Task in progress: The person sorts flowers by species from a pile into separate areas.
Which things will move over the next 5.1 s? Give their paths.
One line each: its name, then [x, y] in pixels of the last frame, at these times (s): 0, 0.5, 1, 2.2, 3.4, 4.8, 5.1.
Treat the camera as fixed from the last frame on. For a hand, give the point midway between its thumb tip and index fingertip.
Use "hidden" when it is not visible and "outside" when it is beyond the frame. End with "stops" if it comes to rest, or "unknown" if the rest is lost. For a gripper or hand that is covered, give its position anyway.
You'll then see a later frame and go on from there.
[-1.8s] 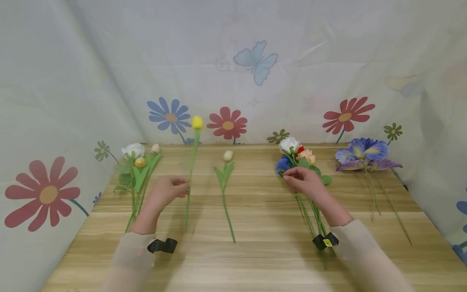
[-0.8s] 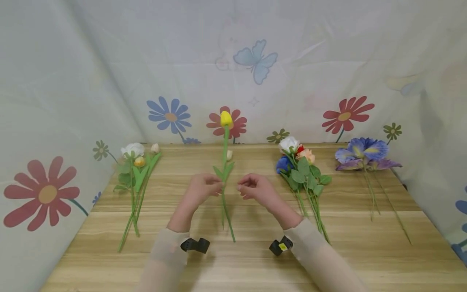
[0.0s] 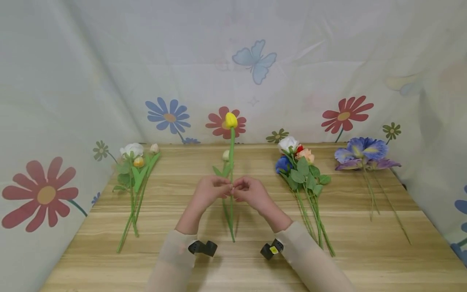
yellow tulip: [232, 168] [235, 172] [242, 183] [241, 194] stops
orange and cream tulip: [135, 201] [135, 201] [135, 201] [135, 201] [134, 195] [176, 176] [187, 174]
left hand: [228, 184] [219, 184] [180, 190] [132, 200] [131, 202] [173, 185] [185, 184]
right hand: [228, 188] [231, 190] [238, 196] [237, 204] [235, 203] [244, 189] [240, 189]

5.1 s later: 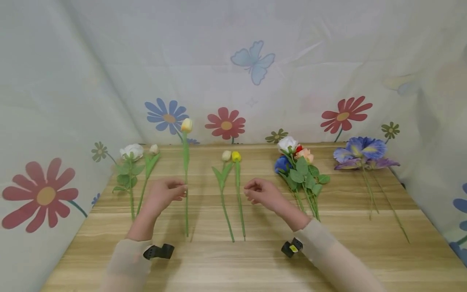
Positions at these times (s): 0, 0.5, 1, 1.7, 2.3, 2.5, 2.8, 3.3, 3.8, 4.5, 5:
orange and cream tulip: [186, 174] [206, 170] [222, 169] [224, 173] [231, 187] [233, 190] [234, 196] stops
pale pink tulip: [144, 184] [144, 184] [144, 184] [144, 184] [144, 184] [144, 184] [144, 184] [144, 184] [145, 184] [148, 182] [156, 172]
left hand: [184, 184] [203, 180] [217, 181] [220, 182] [183, 187] [165, 188] [145, 193] [138, 199] [133, 200] [140, 202] [148, 190]
right hand: [240, 189] [226, 189] [218, 188] [219, 189] [228, 198] [229, 200] [230, 203] [231, 206] stops

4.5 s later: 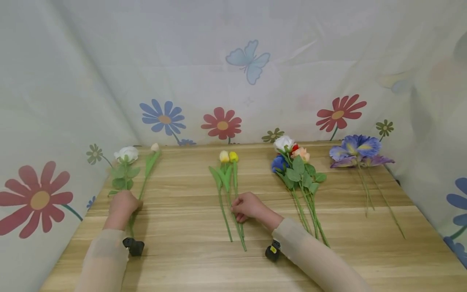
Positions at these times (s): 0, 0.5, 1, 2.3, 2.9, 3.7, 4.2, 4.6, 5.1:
pale pink tulip: [144, 184] [152, 173] [165, 163] [215, 159] [225, 162] [236, 176] [240, 190] [243, 194] [243, 194]
left hand: [136, 204] [144, 192] [160, 191] [211, 192] [221, 196] [195, 196] [159, 196] [143, 198] [134, 200]
right hand: [227, 209] [227, 209] [229, 193] [218, 185] [221, 184] [234, 195] [239, 205] stops

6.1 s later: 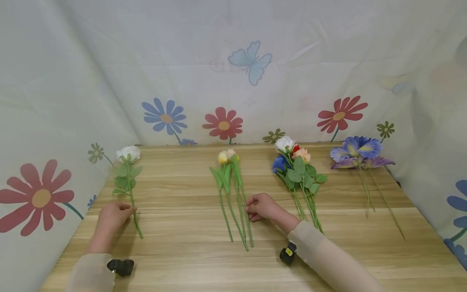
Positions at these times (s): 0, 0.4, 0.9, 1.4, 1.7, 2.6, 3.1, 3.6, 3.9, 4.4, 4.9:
white rose: [131, 189] [131, 189] [131, 189] [130, 189] [129, 188] [128, 188] [132, 183] [142, 177] [150, 172] [167, 163] [191, 153]
left hand: [131, 205] [133, 208] [132, 212] [131, 212] [131, 212] [130, 212] [134, 207] [144, 203] [150, 202] [169, 198] [190, 192]
right hand: [240, 207] [241, 207] [240, 205] [235, 203] [234, 204] [237, 199] [246, 196] [249, 195] [251, 194] [249, 193] [241, 189]

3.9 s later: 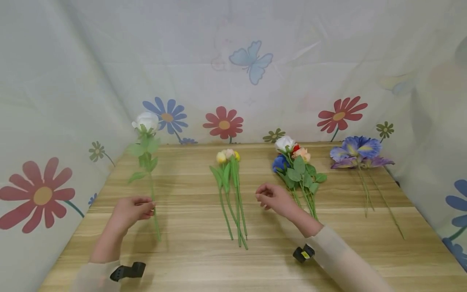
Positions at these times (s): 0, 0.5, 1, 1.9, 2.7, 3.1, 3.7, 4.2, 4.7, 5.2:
white rose: [151, 171] [168, 161] [192, 152] [233, 147] [243, 148] [250, 151] [276, 156] [298, 164] [313, 177] hidden
left hand: [151, 200] [169, 197] [191, 191] [226, 185] [237, 186] [225, 184] [202, 188] [187, 190] [175, 192] unknown
right hand: [251, 193] [249, 192] [241, 188] [232, 179] [237, 178] [247, 178] [270, 181] [294, 186] [313, 198] unknown

